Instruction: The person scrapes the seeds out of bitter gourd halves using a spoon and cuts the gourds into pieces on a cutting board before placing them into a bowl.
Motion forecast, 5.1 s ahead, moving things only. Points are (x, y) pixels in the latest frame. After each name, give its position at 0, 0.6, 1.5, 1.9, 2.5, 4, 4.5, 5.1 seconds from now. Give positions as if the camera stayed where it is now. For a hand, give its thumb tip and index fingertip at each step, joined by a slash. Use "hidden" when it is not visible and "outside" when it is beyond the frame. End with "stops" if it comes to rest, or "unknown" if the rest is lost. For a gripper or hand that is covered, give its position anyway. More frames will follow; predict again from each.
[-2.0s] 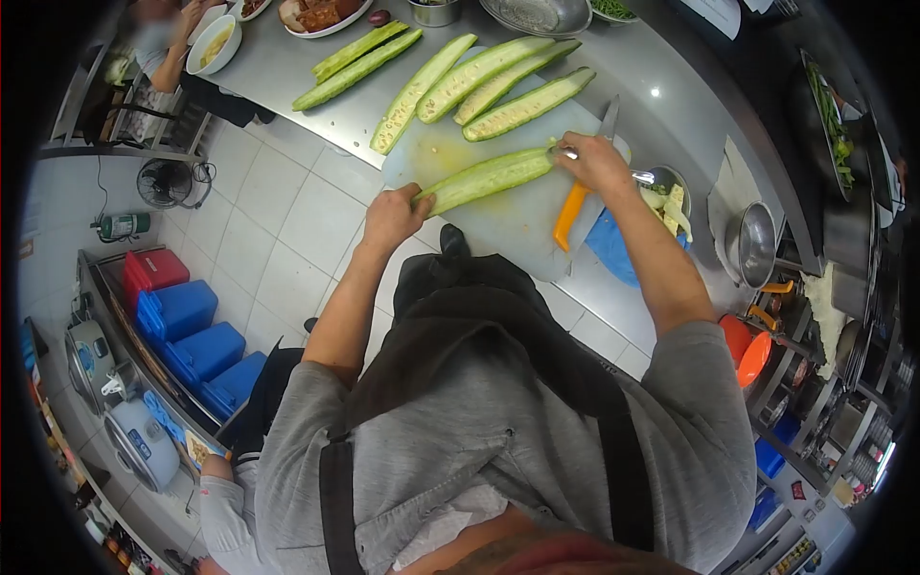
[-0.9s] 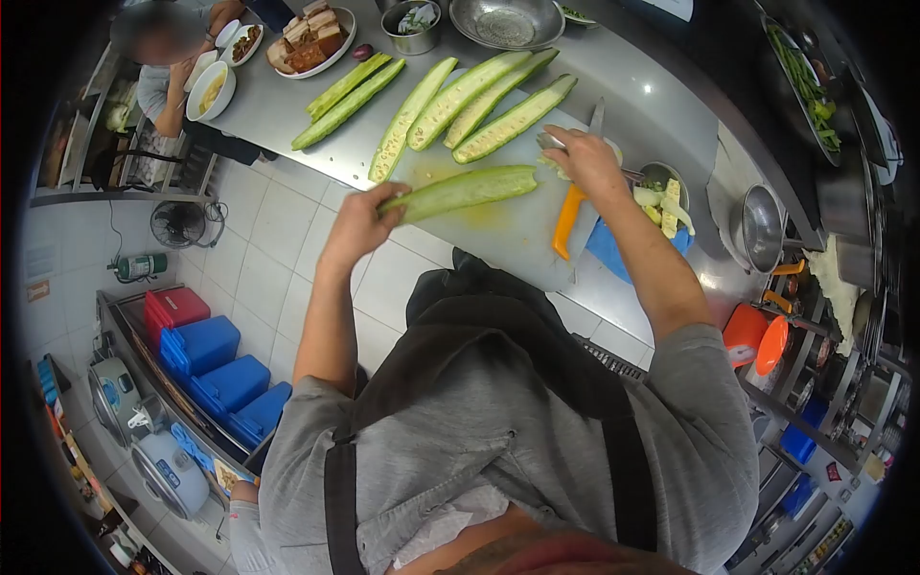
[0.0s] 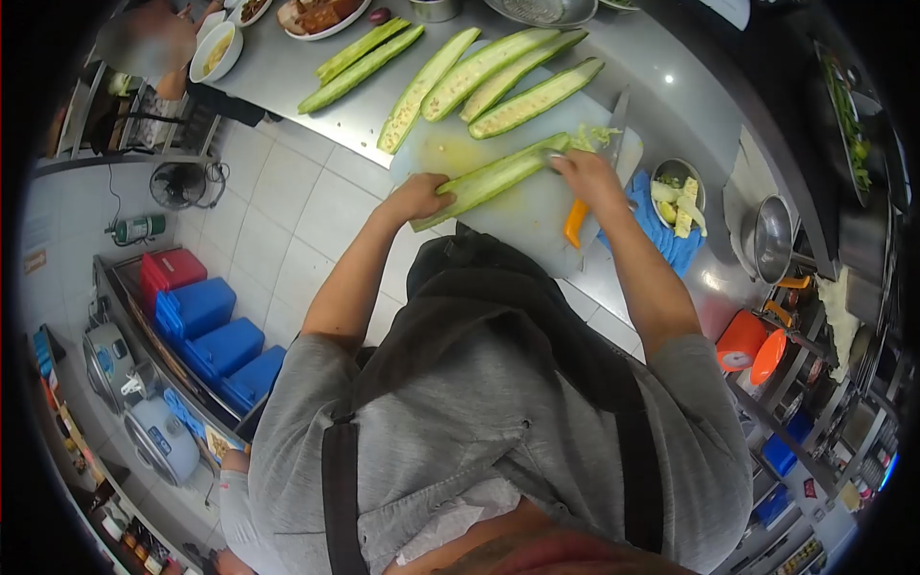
metal spoon: (558, 155) (550, 171) (583, 151) (591, 166) (577, 167) (594, 154) (579, 166) (578, 189)
bitter gourd half: (492, 180) (484, 182) (478, 181) (422, 189) (372, 64) (387, 78) stops
bitter gourd half: (425, 88) (425, 88) (425, 88) (425, 88) (425, 88) (552, 131) (558, 116) (558, 109)
left hand: (451, 198)/(446, 187) (451, 199)/(447, 190) (438, 202)/(436, 198) (372, 216)/(372, 211) (341, 94)/(332, 82) (525, 181)/(527, 145) (530, 150)/(528, 124) (529, 115)/(523, 111)
right hand: (552, 161)/(564, 167) (505, 171)/(523, 168) (540, 151)/(558, 147) (551, 147)/(569, 152) (559, 160)/(565, 157) (578, 143)/(575, 141) (547, 153)/(542, 149) (516, 178)/(521, 165)

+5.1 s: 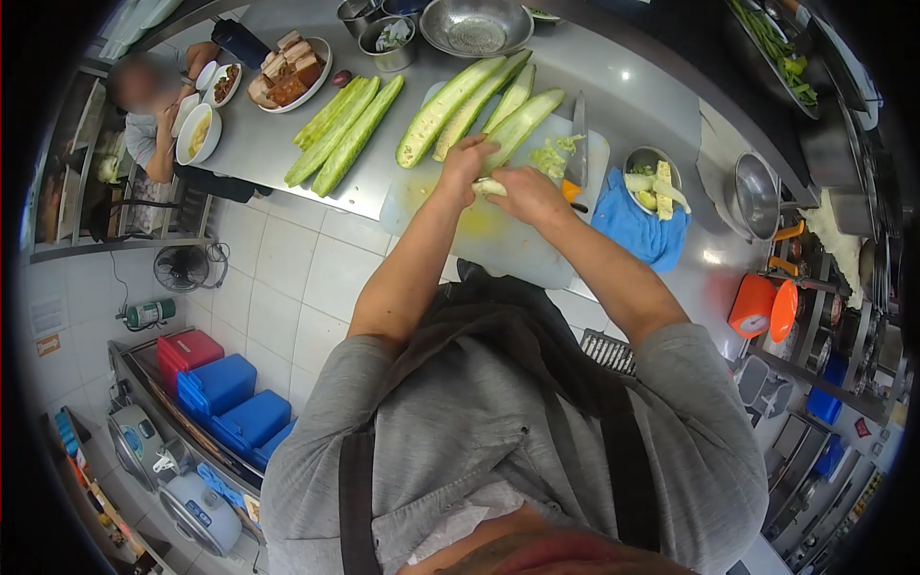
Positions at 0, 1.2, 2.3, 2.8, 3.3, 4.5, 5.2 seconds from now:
metal spoon: (553, 198) (564, 168) (548, 183) (543, 195) (551, 192) (545, 137) (571, 173)
bitter gourd half: (519, 129) (511, 167) (521, 132) (532, 127) (473, 205) (449, 184) (519, 181)
left hand: (493, 142)/(488, 140) (500, 208)/(499, 195) (489, 156)/(493, 151) (500, 140)/(504, 141) (422, 243)/(422, 243) (393, 206)/(391, 192) (485, 214)/(480, 207)
right hand: (494, 202)/(497, 189) (553, 166)/(571, 166) (516, 171)/(514, 172) (504, 184)/(510, 183) (518, 188)/(519, 172) (530, 148)/(538, 127) (549, 169)/(561, 165)

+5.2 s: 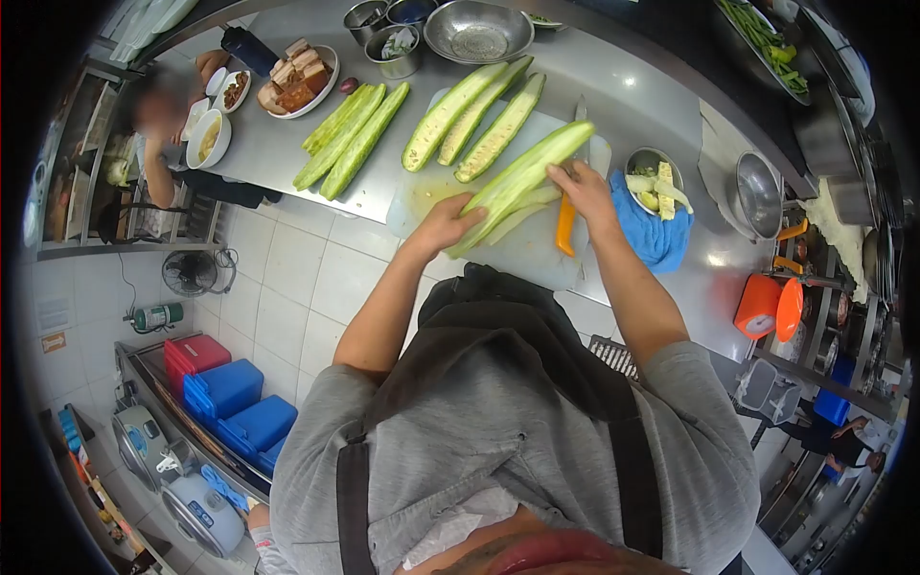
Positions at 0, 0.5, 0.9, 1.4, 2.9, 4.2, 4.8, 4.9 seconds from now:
metal spoon: (572, 174) (488, 213) (515, 189) (557, 177) (551, 142) (536, 177) (538, 112) (544, 119)
bitter gourd half: (520, 181) (450, 232) (442, 236) (359, 208) (354, 136) stops
bitter gourd half: (448, 112) (448, 112) (448, 112) (448, 112) (513, 149) (523, 135) (504, 120) (509, 108)
left hand: (488, 214)/(484, 208) (430, 251)/(431, 255) (426, 250)/(426, 254) (330, 243)/(332, 250) (501, 203)/(493, 181) (467, 125)/(479, 133) (479, 130)/(491, 110) (500, 123)/(508, 92)
right hand: (550, 170)/(563, 166) (446, 232)/(447, 221) (482, 204)/(481, 196) (546, 185)/(557, 170) (548, 142)/(556, 145) (477, 186)/(477, 173) (524, 134)/(547, 102) (524, 124)/(540, 96)

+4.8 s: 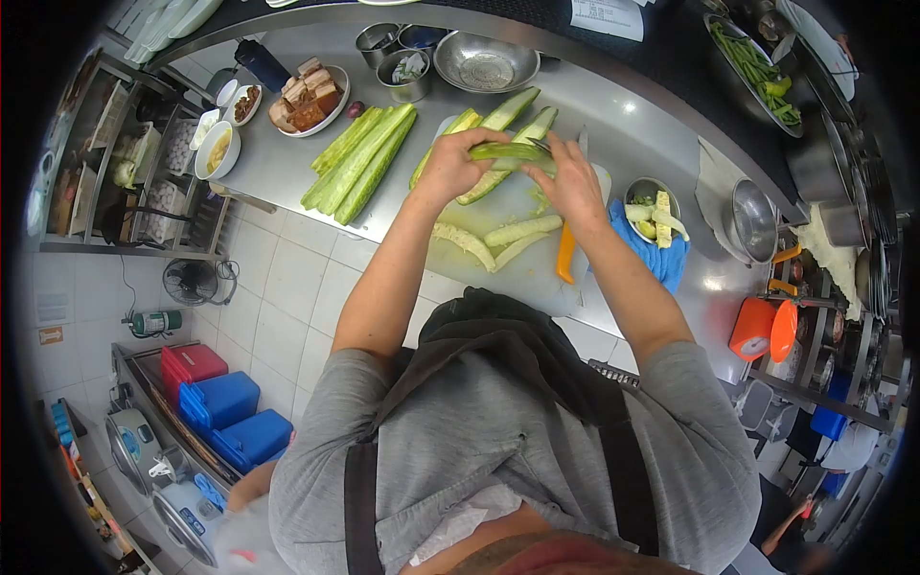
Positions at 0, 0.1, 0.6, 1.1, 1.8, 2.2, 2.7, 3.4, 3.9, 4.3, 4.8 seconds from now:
metal spoon: (543, 145) (549, 152) (570, 179) (553, 221) (549, 230) (564, 201) (524, 204) (589, 177) (578, 185) (569, 192) (551, 210)
bitter gourd half: (510, 152) (516, 141) (516, 192) (523, 175) (526, 163) (500, 209) (497, 208) (493, 208) (533, 154) (536, 180) (488, 219)
left hand: (487, 162)/(499, 143) (508, 156)/(515, 126) (512, 231)/(509, 202) (498, 232)/(499, 194) (492, 173)/(502, 174) (458, 223)/(458, 225) (464, 227)/(447, 234) (452, 230)/(435, 231) (523, 159)/(519, 129) (500, 210)/(491, 192) (459, 241)/(454, 239)
right hand: (529, 167)/(552, 135) (530, 157)/(546, 130) (560, 178)/(571, 184) (522, 218)/(515, 217) (507, 222)/(501, 217) (542, 204)/(561, 185) (485, 222)/(485, 214) (555, 180)/(557, 170) (535, 175)/(544, 160) (554, 192)/(561, 203) (502, 212)/(517, 206)

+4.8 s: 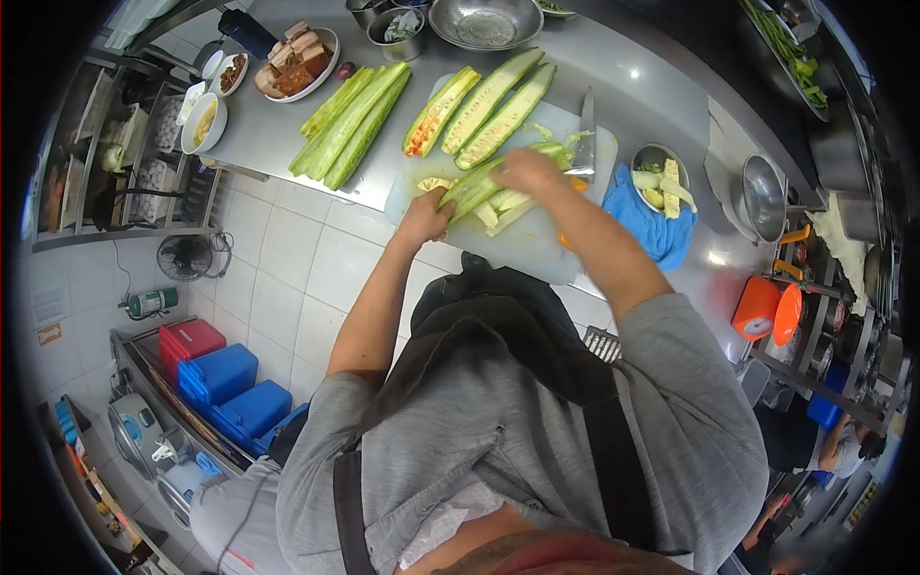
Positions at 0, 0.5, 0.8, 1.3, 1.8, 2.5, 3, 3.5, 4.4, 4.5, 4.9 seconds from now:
metal spoon: (553, 172) (577, 166) (573, 162) (597, 159) (573, 168) (564, 175) (563, 148) (565, 164) (556, 166) (554, 169) (553, 174)
bitter gourd half: (486, 181) (482, 182) (479, 184) (426, 170) (361, 109) (362, 119) stops
bitter gourd half with orange seeds: (440, 111) (440, 111) (440, 111) (440, 111) (440, 111) (439, 99) (509, 147) (521, 136) (525, 126) (523, 120) (515, 122)
left hand: (455, 204)/(450, 202) (450, 207)/(444, 204) (451, 205)/(448, 208) (376, 214)/(379, 215) (328, 148)/(317, 137) (431, 138)/(421, 131) (504, 190)/(493, 148) (503, 139)/(509, 135) (499, 112)/(511, 121) (498, 108)/(507, 117) (508, 109)/(519, 119)
right hand: (501, 174)/(517, 168) (517, 163)/(532, 161) (505, 163)/(522, 161) (553, 148)/(572, 144) (563, 177)/(566, 161) (571, 176)/(575, 172) (543, 143)/(539, 143) (534, 160)/(529, 151) (529, 151)/(525, 150) (526, 158)/(518, 155) (532, 170)/(524, 166)

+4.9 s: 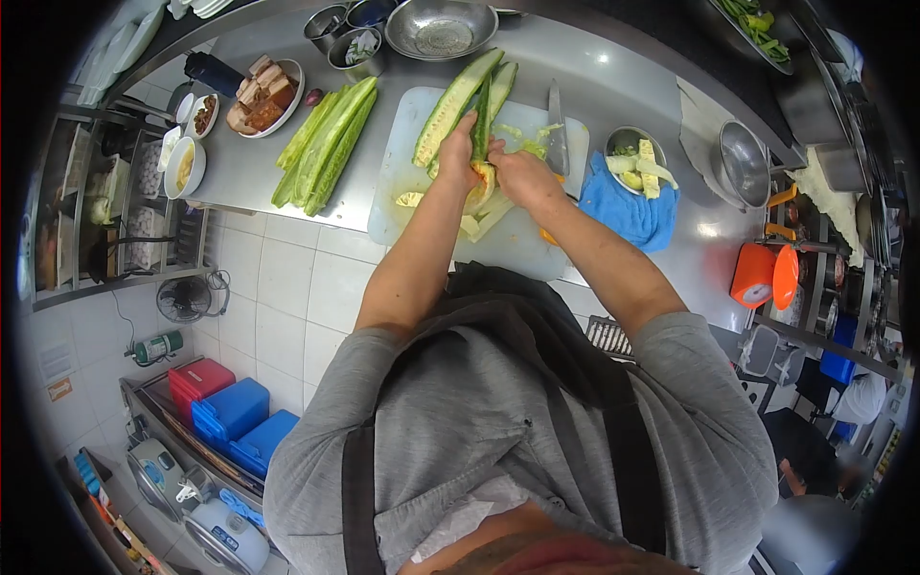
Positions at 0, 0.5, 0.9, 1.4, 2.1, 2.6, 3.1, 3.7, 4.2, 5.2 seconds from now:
metal spoon: (525, 172) (541, 176) (512, 172) (530, 161) (527, 156) (533, 158) (536, 121) (529, 162) (519, 146) (525, 100)
bitter gourd half with orange seeds: (482, 126) (470, 154) (447, 190) (454, 182) (339, 144) (345, 156) stops
bitter gourd half: (454, 106) (454, 106) (454, 106) (454, 106) (454, 106) (456, 91) (458, 112) (492, 117) (465, 116) (471, 108)
left hand: (472, 114)/(484, 123) (442, 170)/(444, 168) (443, 194)/(437, 199) (435, 189)/(428, 195) (313, 169)/(314, 170) (436, 129)/(418, 119) (454, 141)/(446, 132) (468, 174)/(460, 134) (430, 119)/(445, 128) (441, 121)/(452, 97)
right hand: (503, 172)/(495, 168) (533, 180)/(535, 165) (465, 187)/(463, 176) (490, 171)/(490, 161) (526, 167)/(530, 148) (535, 160)/(531, 152) (530, 120)/(540, 123) (476, 172)/(476, 162) (471, 162)/(469, 149) (505, 129)/(528, 91)

